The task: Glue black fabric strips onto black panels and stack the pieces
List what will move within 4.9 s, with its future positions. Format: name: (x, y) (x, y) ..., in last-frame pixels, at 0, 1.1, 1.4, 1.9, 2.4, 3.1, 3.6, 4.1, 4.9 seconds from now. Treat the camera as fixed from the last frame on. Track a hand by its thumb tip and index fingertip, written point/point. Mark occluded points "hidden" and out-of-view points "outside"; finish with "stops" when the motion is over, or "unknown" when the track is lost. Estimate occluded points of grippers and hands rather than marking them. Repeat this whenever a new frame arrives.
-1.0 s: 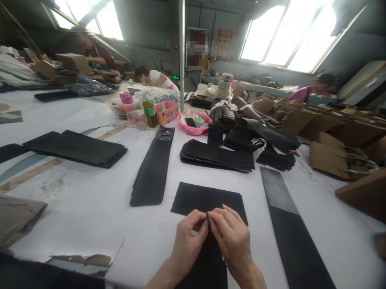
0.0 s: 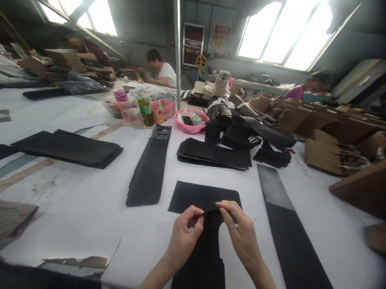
long black fabric strip: (202, 257) (200, 224) (200, 223) (201, 222) (201, 222) (200, 223) (201, 222) (201, 225) (203, 226)
left hand: (204, 215)/(205, 220) (190, 192)/(194, 188) (193, 191)/(197, 191) (194, 190)/(194, 194) (195, 191)/(197, 191) (192, 192)/(197, 188) (189, 193)/(197, 188) (192, 194)/(199, 188) (193, 195)/(202, 190)
right hand: (223, 212)/(218, 207) (204, 195)/(203, 190) (204, 194)/(203, 192) (204, 196)/(199, 194) (205, 196)/(200, 195) (205, 197)/(199, 189) (206, 197)/(199, 188) (206, 198)/(199, 189) (215, 200)/(210, 192)

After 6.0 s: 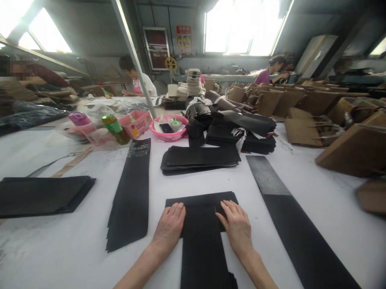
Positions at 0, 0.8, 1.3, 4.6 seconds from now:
long black fabric strip: (202, 254) (199, 272) outside hidden
left hand: (178, 215)/(186, 207) (194, 216)/(197, 214) (192, 232)/(199, 234) (105, 237)/(106, 226)
right hand: (219, 211)/(219, 202) (205, 216)/(208, 215) (216, 230)/(219, 242) unknown

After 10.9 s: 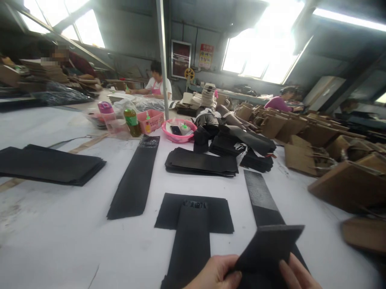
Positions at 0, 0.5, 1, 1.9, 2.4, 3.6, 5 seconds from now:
long black fabric strip: (265, 265) (251, 235) (194, 241) (194, 231) (195, 231) (193, 227) (195, 231)

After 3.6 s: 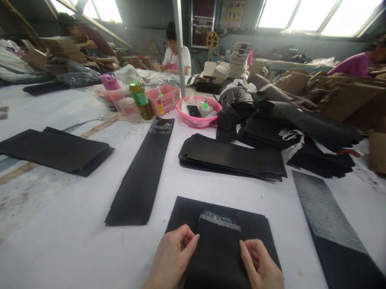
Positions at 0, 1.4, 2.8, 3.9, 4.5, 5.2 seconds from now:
long black fabric strip: (215, 265) (218, 272) (217, 280) outside outside outside
left hand: (198, 233)/(191, 249) (200, 233)/(192, 248) (197, 234)/(192, 247) (209, 245)/(220, 236) (208, 240)/(218, 237) (205, 230)/(218, 218)
right hand: (241, 244)/(243, 253) (241, 240)/(243, 253) (242, 241)/(245, 254) (237, 243)/(232, 236) (233, 231)/(231, 225) (229, 226)/(227, 223)

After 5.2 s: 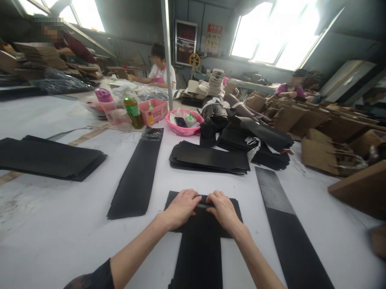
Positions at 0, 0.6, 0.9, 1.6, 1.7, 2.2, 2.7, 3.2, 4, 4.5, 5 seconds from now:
left hand: (194, 212)/(203, 201) (196, 210)/(203, 207) (198, 210)/(203, 208) (200, 212)/(203, 209) (200, 212)/(204, 208) (200, 211)/(206, 206) (200, 211)/(208, 205) (202, 212)/(210, 206) (205, 215)/(214, 207) (206, 215)/(216, 207) (194, 207)/(199, 204)
right hand: (210, 207)/(209, 204) (209, 208)/(207, 208) (208, 206)/(208, 210) (209, 209)/(206, 209) (209, 209)/(206, 209) (213, 211)/(211, 207) (214, 209)/(209, 208) (218, 212)/(216, 208) (220, 212)/(218, 206) (225, 212)/(218, 207) (205, 210)/(200, 203)

